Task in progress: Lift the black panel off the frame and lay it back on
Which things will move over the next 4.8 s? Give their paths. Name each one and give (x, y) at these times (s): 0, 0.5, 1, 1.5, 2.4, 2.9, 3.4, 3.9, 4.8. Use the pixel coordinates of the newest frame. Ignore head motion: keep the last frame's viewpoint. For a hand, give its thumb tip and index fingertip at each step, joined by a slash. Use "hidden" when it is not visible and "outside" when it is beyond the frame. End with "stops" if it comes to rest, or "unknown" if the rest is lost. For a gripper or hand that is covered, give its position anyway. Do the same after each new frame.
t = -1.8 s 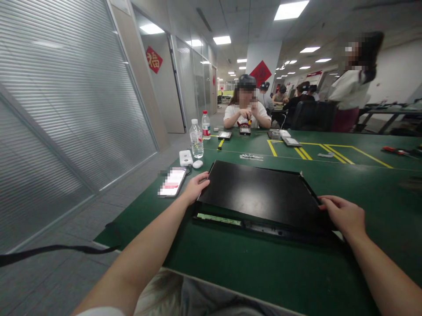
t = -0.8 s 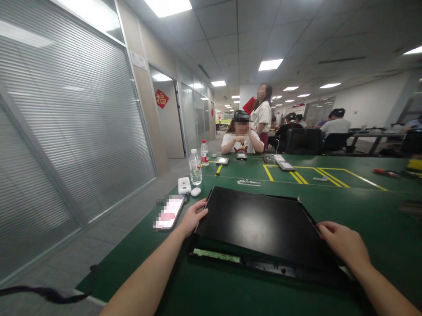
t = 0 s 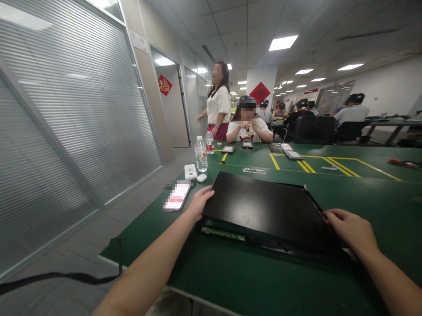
left hand: (216, 191)/(214, 187) (217, 195)/(215, 188) (218, 195)/(216, 189) (216, 199)/(214, 193) (213, 203)/(214, 199) (216, 202)/(215, 199) (216, 202)/(215, 200) (215, 219)/(219, 201) (213, 228)/(222, 205)
right hand: (326, 213)/(323, 217) (330, 216)/(328, 222) (329, 218)/(327, 222) stops

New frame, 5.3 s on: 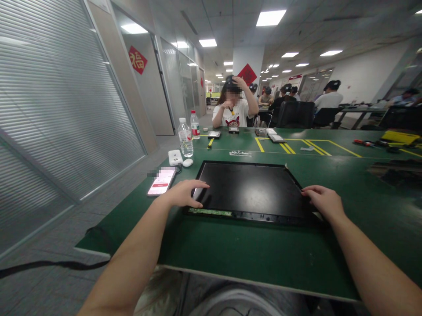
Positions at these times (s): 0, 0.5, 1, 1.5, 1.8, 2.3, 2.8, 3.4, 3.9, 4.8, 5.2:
left hand: (201, 207)/(208, 189) (202, 188)/(201, 180) (194, 186)/(201, 184) (194, 186)/(201, 184) (193, 185)/(198, 177) (194, 185)/(198, 184) (199, 179)/(200, 174) (200, 176)/(197, 171) (205, 174)/(204, 172) (208, 185)/(204, 176) (209, 186)/(204, 178)

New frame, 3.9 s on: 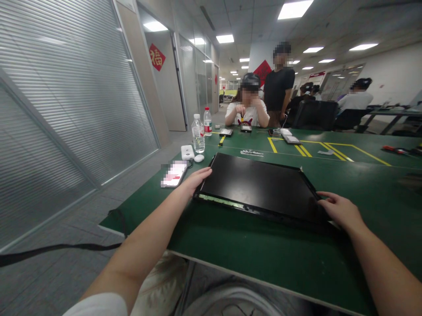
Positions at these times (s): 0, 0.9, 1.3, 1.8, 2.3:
left hand: (215, 170)/(214, 168) (218, 181)/(214, 172) (218, 182)/(214, 174) (218, 182)/(214, 174) (218, 177)/(214, 166)

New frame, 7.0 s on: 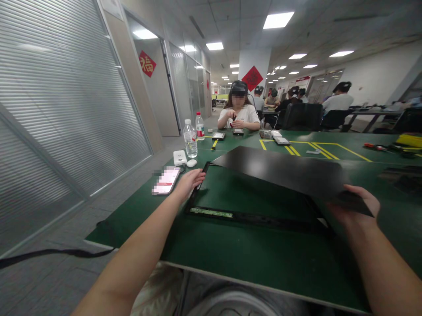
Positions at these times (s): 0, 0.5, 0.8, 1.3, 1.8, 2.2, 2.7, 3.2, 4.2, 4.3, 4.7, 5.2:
thin black display panel: (287, 172) (264, 176) (256, 177) (247, 177) (247, 178) (248, 178) (251, 183) stops
left hand: (202, 168)/(203, 171) (197, 172)/(204, 165) (193, 170)/(200, 163) (190, 170)/(196, 160) (197, 170)/(198, 163) (201, 173)/(201, 164) (205, 177)/(205, 169) (206, 180)/(206, 173) stops
right hand: (341, 187)/(342, 181) (325, 188)/(319, 181) unknown

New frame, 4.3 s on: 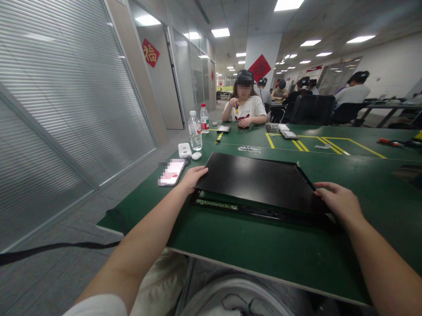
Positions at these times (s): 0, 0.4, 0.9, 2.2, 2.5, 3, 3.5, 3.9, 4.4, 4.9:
left hand: (212, 170)/(210, 168) (212, 171)/(210, 169) (212, 171)/(209, 168) (212, 170)/(210, 168) (212, 170)/(210, 168) (212, 170)/(210, 167) (212, 169)/(210, 168) (211, 173)/(207, 171) (211, 176)/(208, 176) (211, 178)/(208, 180)

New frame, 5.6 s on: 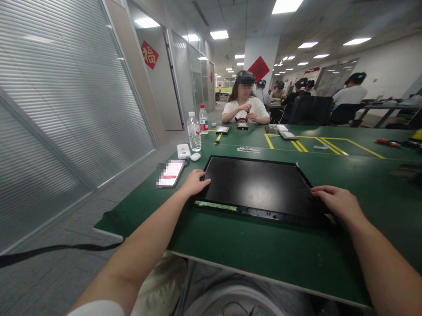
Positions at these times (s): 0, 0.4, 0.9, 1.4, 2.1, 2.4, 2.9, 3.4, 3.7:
left hand: (209, 181)/(208, 180) (209, 181)/(207, 180) (209, 180)/(209, 179) (208, 181)/(207, 178) (209, 184)/(207, 179) (205, 195)/(213, 180) (210, 201)/(216, 188) (209, 202)/(216, 194) (209, 200)/(215, 198)
right hand: (316, 192)/(311, 193) (316, 191)/(311, 193) (316, 191)/(312, 193) (316, 191)/(313, 194) (315, 189)/(312, 194) (314, 188)/(310, 191) (308, 188)/(303, 190) (312, 187)/(310, 192) (316, 187)/(313, 192)

